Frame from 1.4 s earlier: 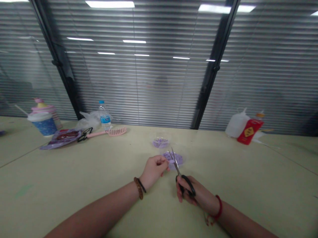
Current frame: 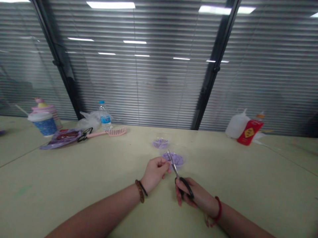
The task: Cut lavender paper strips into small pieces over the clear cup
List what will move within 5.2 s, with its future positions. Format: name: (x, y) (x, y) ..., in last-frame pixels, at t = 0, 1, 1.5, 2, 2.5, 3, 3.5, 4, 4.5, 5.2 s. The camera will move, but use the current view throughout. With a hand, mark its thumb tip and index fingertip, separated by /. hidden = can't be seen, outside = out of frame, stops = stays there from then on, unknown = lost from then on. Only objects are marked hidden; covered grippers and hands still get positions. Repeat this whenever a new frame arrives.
black-handled scissors: (177, 176) (178, 176) (184, 169) (206, 159) (206, 159) (206, 159) (205, 159) (205, 159) (204, 159) (193, 178)
long lavender paper strip: hidden hidden hidden hidden hidden hidden hidden hidden (165, 133) (176, 188)
left hand: (171, 162)/(169, 168) (171, 162)/(169, 168) (164, 150)/(164, 155) (177, 166)/(181, 161) (176, 151)/(181, 153) (181, 164)/(185, 158) (176, 156)/(182, 157) (165, 138)/(168, 135) (166, 136)/(166, 135) (185, 188)/(176, 197)
right hand: (175, 178)/(177, 194) (175, 178)/(178, 194) (182, 170)/(181, 185) (202, 157)/(196, 165) (201, 158)/(196, 165) (201, 158)/(196, 166) (200, 158)/(195, 167) (199, 158)/(195, 167) (199, 159)/(195, 168) (184, 189)/(181, 186)

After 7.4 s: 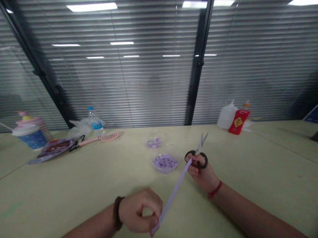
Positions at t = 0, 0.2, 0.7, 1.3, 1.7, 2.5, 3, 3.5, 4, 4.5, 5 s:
black-handled scissors: (197, 153) (197, 153) (181, 175) (181, 168) (170, 182) (170, 182) (171, 177) (169, 181) (170, 179) (168, 183) (169, 177)
long lavender paper strip: (173, 193) (181, 198) (156, 210) (137, 207) (138, 208) (139, 209) (140, 204) (141, 205) (140, 203) (142, 204) (142, 201)
left hand: (163, 219)/(152, 233) (154, 235)/outside (169, 193)/(167, 196) (155, 174)/(153, 185) (155, 168)/(154, 179) (158, 170)/(155, 180) (155, 165)/(153, 174) (159, 168)/(156, 177) (156, 166)/(153, 174) (158, 169)/(156, 176) (157, 167)/(154, 174)
right hand: (191, 157)/(192, 159) (190, 156)/(191, 159) (166, 189)/(172, 186) (174, 175)/(175, 183) (166, 188)/(171, 205) (166, 186)/(172, 205) (167, 178)/(171, 197) (162, 188)/(172, 203) (164, 184)/(173, 198) (164, 186)/(172, 205) (166, 181)/(174, 197)

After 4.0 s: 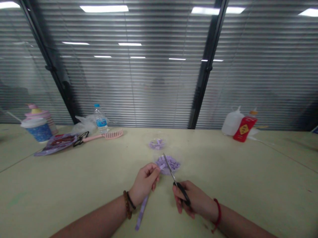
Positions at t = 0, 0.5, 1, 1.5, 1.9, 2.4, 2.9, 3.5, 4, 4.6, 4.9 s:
long lavender paper strip: (145, 204) (146, 205) (146, 202) (146, 204) (144, 204) (145, 203) (145, 201) (145, 200) (145, 200) (145, 199) (163, 173)
right hand: (169, 187)/(177, 202) (170, 189)/(177, 209) (172, 184)/(179, 200) (169, 192)/(178, 212) (170, 186)/(177, 203) (171, 190)/(178, 212) (171, 186)/(178, 204) (169, 196)/(177, 211) (168, 193)/(178, 210) (170, 195)/(179, 214) (169, 194)/(178, 212)

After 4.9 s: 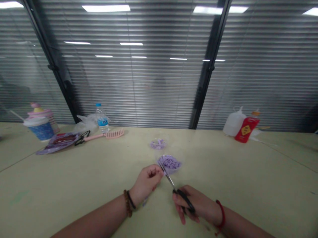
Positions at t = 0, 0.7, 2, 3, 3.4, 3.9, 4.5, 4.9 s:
black-handled scissors: (174, 188) (176, 186) (175, 187) (176, 181) (174, 187) (175, 187) (177, 179) (176, 183)
long lavender paper strip: (164, 173) (161, 166) (163, 171) (162, 166) (164, 171) (164, 171) (163, 166) (161, 167)
left hand: (164, 171)/(162, 178) (160, 167)/(157, 174) (161, 171)/(158, 178) (159, 165)/(157, 172) (163, 169)/(161, 176) (164, 170)/(162, 176) (160, 167)/(157, 174) (159, 167)/(155, 175)
right hand: (170, 195)/(179, 213) (172, 190)/(178, 211) (171, 191)/(178, 212) (173, 181)/(175, 203) (169, 193)/(177, 210) (169, 193)/(177, 210) (174, 180)/(177, 200) (171, 187)/(177, 206)

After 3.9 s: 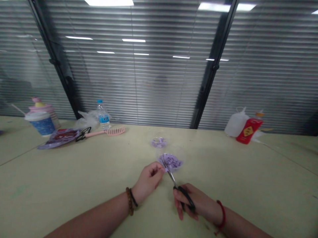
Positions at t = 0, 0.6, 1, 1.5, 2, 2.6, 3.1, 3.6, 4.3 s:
black-handled scissors: (176, 186) (178, 177) (177, 182) (175, 185) (176, 183) (176, 184) (176, 184) (177, 181) (176, 184)
left hand: (165, 168)/(163, 174) (161, 165)/(158, 172) (160, 165)/(156, 173) (163, 167)/(159, 175) (164, 167)/(160, 175) (165, 169)/(161, 176) (164, 169)/(161, 176) (164, 167)/(160, 174) (163, 165)/(160, 172)
right hand: (171, 191)/(178, 208) (175, 179)/(177, 198) (173, 185)/(177, 204) (174, 190)/(178, 210) (174, 186)/(179, 206) (173, 189)/(179, 207) (173, 188)/(179, 206) (174, 182)/(179, 203) (173, 187)/(178, 207)

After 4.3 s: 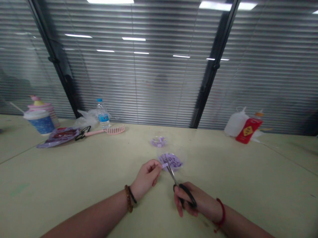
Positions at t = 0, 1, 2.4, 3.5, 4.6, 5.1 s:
right hand: (173, 186)/(178, 206) (171, 189)/(178, 207) (173, 180)/(179, 197) (171, 187)/(176, 204) (171, 188)/(176, 206) (172, 185)/(176, 201)

